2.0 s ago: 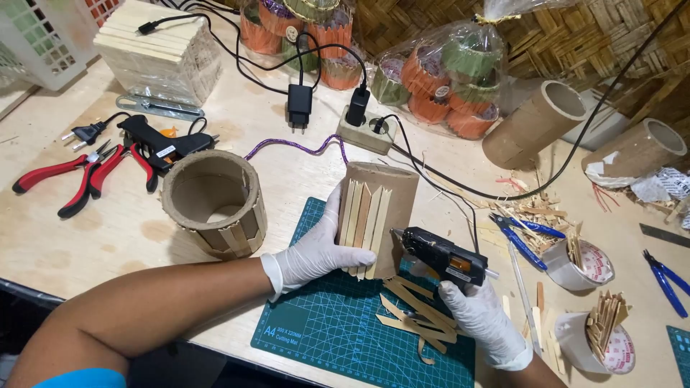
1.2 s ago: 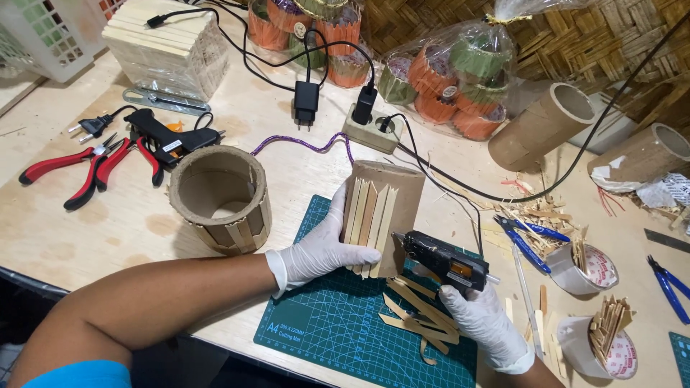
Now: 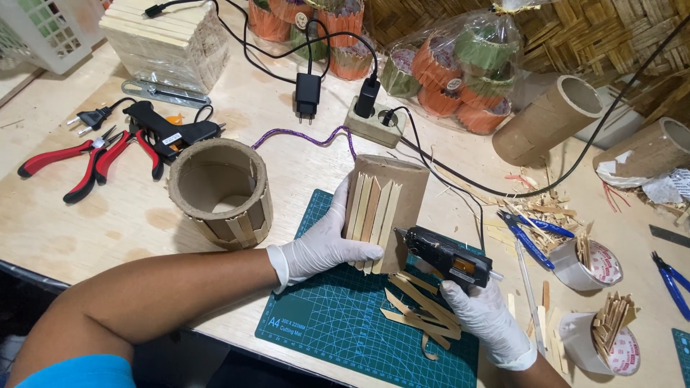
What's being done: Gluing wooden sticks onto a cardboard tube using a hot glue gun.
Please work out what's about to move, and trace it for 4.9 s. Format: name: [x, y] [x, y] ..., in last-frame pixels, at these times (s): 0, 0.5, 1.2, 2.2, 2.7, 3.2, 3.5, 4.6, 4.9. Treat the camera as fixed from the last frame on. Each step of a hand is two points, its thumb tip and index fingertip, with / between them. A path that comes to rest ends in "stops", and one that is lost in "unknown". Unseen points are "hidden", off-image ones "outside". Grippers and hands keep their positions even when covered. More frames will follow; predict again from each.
black hot glue gun: [447, 255] [449, 255] [449, 255] [438, 279] [466, 239] [432, 211] stops
right hand: [442, 282]/[444, 257] [440, 280]/[442, 252] [437, 281]/[437, 253] [434, 292]/[432, 264] [466, 268]/[469, 234] [423, 284]/[429, 279] [427, 293]/[427, 278] [408, 224]/[416, 187] [409, 224]/[418, 183]

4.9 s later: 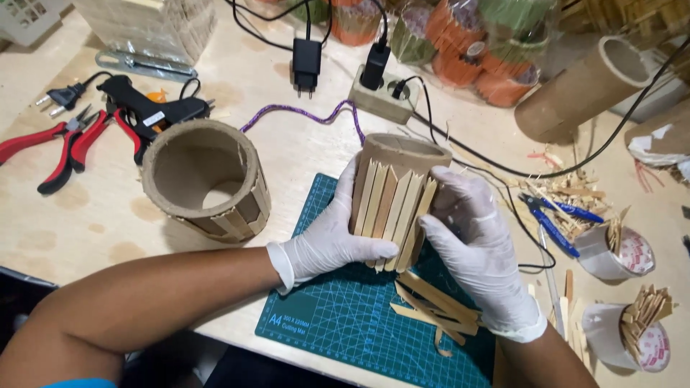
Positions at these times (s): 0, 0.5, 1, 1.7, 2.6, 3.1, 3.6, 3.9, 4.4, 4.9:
cardboard tube partly covered with sticks: [397, 202] [403, 200] [403, 199] [402, 199] [403, 197] [403, 199] [403, 202] [400, 201] [395, 206] [380, 205]
pale notched wooden stick: [416, 225] [417, 222] [416, 221] [416, 221] [415, 218] [415, 221] [419, 221] [415, 221] [406, 229] [389, 226]
left hand: [394, 249]/[364, 150] [397, 250]/[363, 151] [393, 250]/[366, 153] [394, 251]/[365, 154] [394, 249]/[364, 154] [394, 252]/[361, 154] [393, 248]/[362, 155] [393, 246]/[361, 154] [393, 253]/[361, 154] [393, 266]/[352, 143]
right hand: [423, 218]/[434, 171] [423, 220]/[450, 174] [406, 256]/[424, 220] [399, 255]/[420, 220] [396, 255]/[418, 220] [402, 255]/[421, 218] [406, 255]/[418, 219] [403, 253]/[414, 218] [401, 281]/[407, 235] [451, 230]/[459, 197]

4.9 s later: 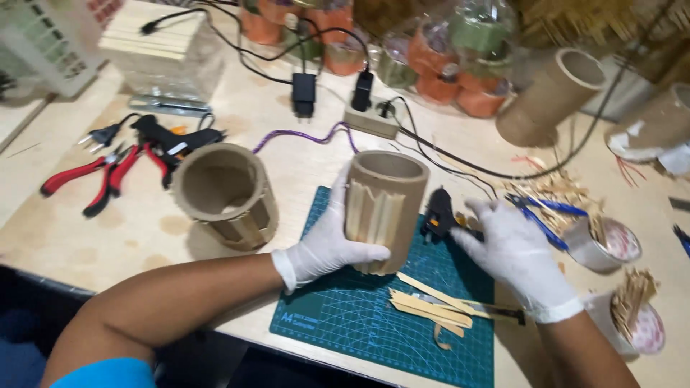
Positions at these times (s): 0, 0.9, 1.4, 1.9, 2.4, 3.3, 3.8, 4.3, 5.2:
cardboard tube partly covered with sticks: [384, 211] [394, 210] [396, 213] stops
black hot glue gun: [441, 217] [484, 240] [482, 254] [483, 265] [474, 266] [475, 267] [476, 268] [475, 268] [474, 224]
left hand: [396, 262]/[359, 161] [395, 243]/[374, 170] [390, 245]/[368, 170] [390, 244]/[368, 169] [391, 244]/[373, 169] [390, 245]/[372, 170] [391, 245]/[373, 170] [391, 246]/[373, 171] [401, 256]/[374, 169]
right hand: [454, 237]/[461, 208] [504, 271]/[484, 246] [481, 285]/[470, 265] [481, 296]/[477, 266] [473, 300]/[475, 256] [471, 301]/[475, 252] [474, 302]/[478, 253] [471, 300]/[478, 254] [466, 254]/[475, 223]

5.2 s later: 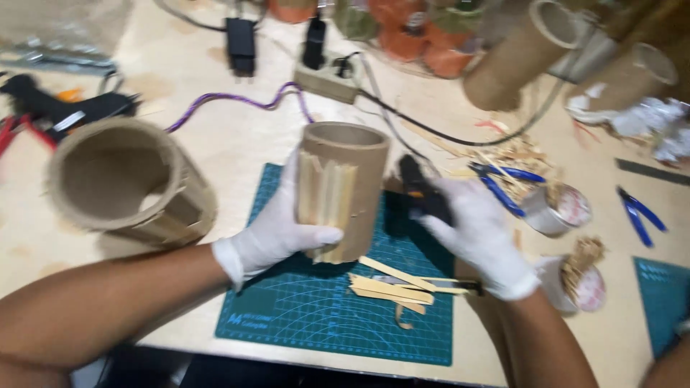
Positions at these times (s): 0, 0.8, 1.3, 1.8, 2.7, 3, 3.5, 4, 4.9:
black hot glue gun: [424, 192] [400, 213] stops
tan pointed wooden stick: hidden hidden [370, 275] [392, 276] [368, 208] [359, 214] stops
left hand: [347, 240]/[311, 137] [341, 234]/[317, 139] [337, 234]/[308, 133] [342, 240]/[313, 139] [335, 231]/[310, 138] stops
right hand: [416, 222]/[425, 188] [416, 284]/[412, 264] [383, 286]/[383, 275] [400, 277]/[396, 269] [378, 201]/[385, 144] [371, 205]/[370, 162] [371, 197]/[371, 164] [369, 225]/[381, 188] [354, 244]/[364, 205]

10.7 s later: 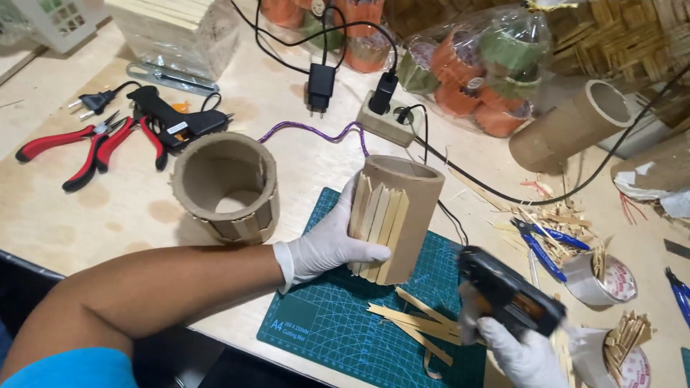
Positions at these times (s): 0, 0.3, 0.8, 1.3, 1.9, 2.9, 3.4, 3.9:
black hot glue gun: [509, 291] [465, 294] stops
right hand: [513, 299]/[480, 286] [449, 318]/[429, 299] [443, 316]/[425, 292] [443, 319]/[445, 289] [443, 319]/[447, 291] [442, 316]/[443, 286] [444, 316]/[449, 289] [444, 314]/[448, 286]

